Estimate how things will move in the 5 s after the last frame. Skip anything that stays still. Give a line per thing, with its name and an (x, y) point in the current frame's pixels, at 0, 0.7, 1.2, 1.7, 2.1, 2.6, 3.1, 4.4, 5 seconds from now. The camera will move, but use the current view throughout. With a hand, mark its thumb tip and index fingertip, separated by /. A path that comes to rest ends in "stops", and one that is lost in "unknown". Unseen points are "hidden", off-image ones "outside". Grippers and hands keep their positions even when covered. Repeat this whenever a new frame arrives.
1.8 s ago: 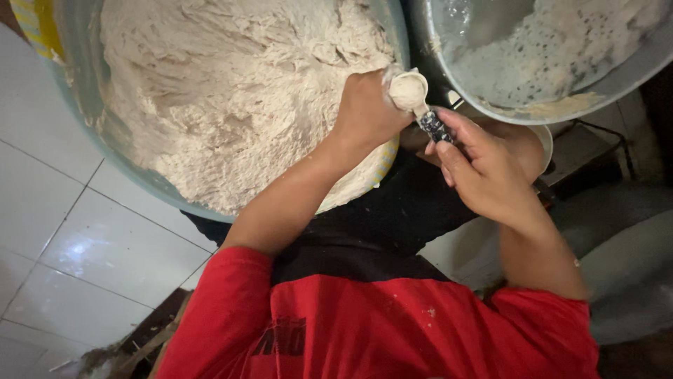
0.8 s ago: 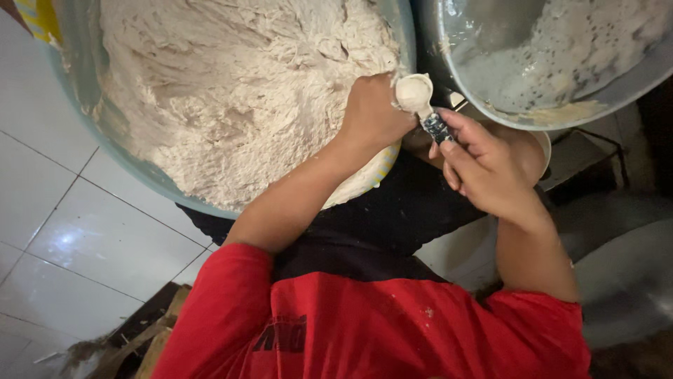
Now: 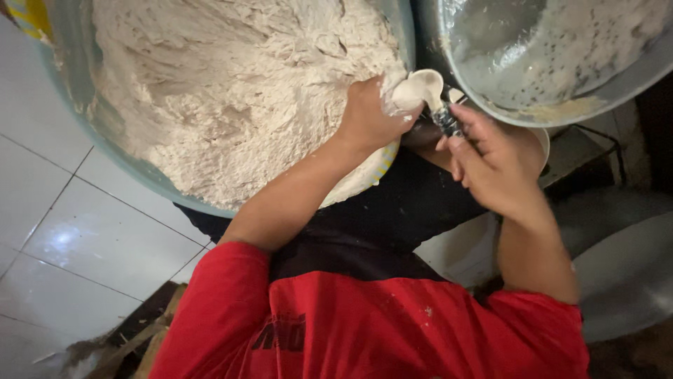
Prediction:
white scoop with black handle: (447, 120) (538, 23) (532, 71) (443, 120) (521, 71) (440, 124) (493, 100) (435, 126) (461, 112)
right hand: (454, 142)/(453, 107) (530, 47)/(553, 2) (518, 94)/(530, 67) (452, 136)/(446, 104) (512, 96)/(519, 62) (449, 140)/(440, 104) (492, 116)/(499, 78) (443, 142)/(436, 107) (473, 131)/(472, 93)

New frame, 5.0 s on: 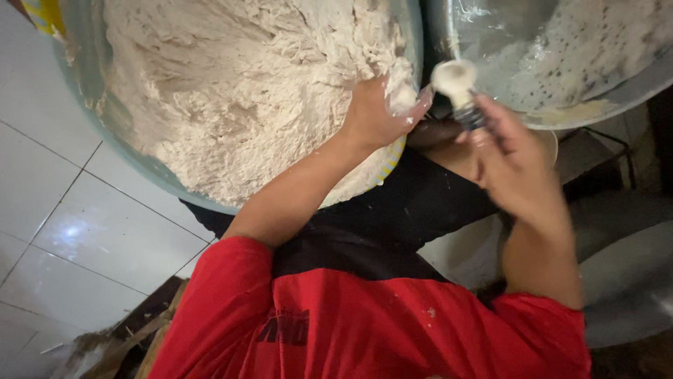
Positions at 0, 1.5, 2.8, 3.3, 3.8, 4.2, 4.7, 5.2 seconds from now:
white scoop with black handle: (470, 116) (472, 115) (474, 105) (461, 108) (509, 77) (458, 108) (518, 71) (446, 120)
left hand: (426, 98)/(412, 86) (397, 132)/(371, 100) (423, 89)/(395, 69) (429, 86)/(414, 71) (428, 84)/(403, 69) (433, 90)/(419, 79) (431, 90)/(408, 72) (427, 99)/(418, 83)
right hand: (481, 135)/(482, 97) (473, 136)/(470, 98) (482, 127)/(483, 96) (468, 131)/(475, 95) (508, 101)/(516, 64) (469, 133)/(473, 97) (518, 94)/(528, 60) (452, 139)/(455, 107)

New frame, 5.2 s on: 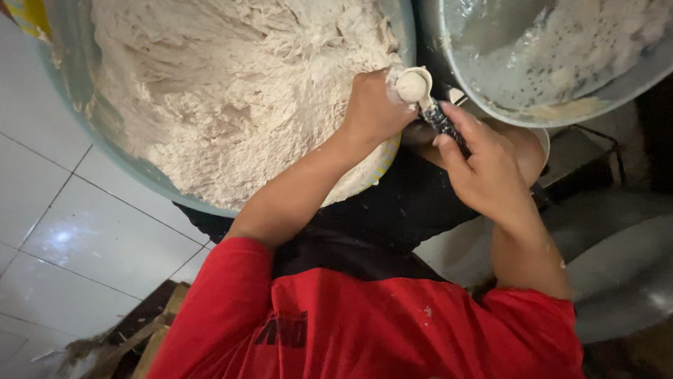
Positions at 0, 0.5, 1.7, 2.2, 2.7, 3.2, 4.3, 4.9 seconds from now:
white scoop with black handle: (437, 119) (514, 62) (466, 116) (455, 132) (541, 163) hidden outside outside
light blue basin of dough with yellow handles: (227, 59) (227, 59) (227, 59) (227, 59) (227, 59) (227, 59) (293, 86) (297, 78)
left hand: (419, 97)/(409, 81) (416, 95)/(397, 74) (415, 100)/(400, 89) (405, 119)/(388, 98) (360, 152)/(343, 126) (306, 140)/(284, 113) (269, 167)/(252, 147) (263, 158)/(245, 137)
right hand: (444, 138)/(446, 105) (516, 84)/(523, 48) (473, 136)/(476, 102) (457, 150)/(451, 120) (510, 168)/(536, 137) outside outside (460, 88)/(469, 77)

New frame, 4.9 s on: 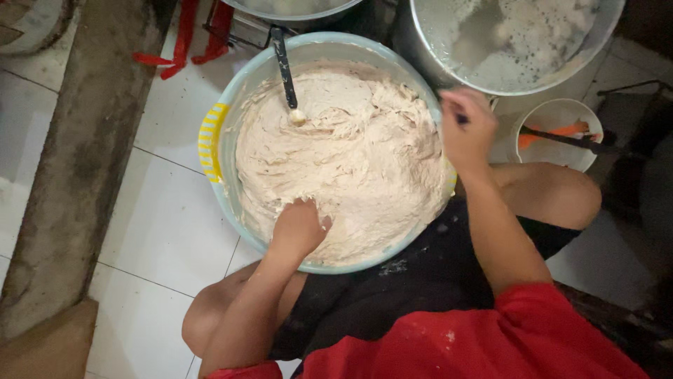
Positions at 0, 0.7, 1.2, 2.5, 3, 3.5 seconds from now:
light blue basin of dough with yellow handles: (332, 153) (330, 154) (327, 151) (320, 157) (303, 150) (311, 157)
left hand: (329, 220)/(311, 211) (326, 225)/(309, 216) (348, 223)/(329, 220) (364, 187)/(335, 167) (352, 177)/(326, 157) (348, 188)/(314, 178)
right hand: (441, 99)/(441, 89) (392, 127)/(384, 127) (388, 149)/(383, 148) outside unknown

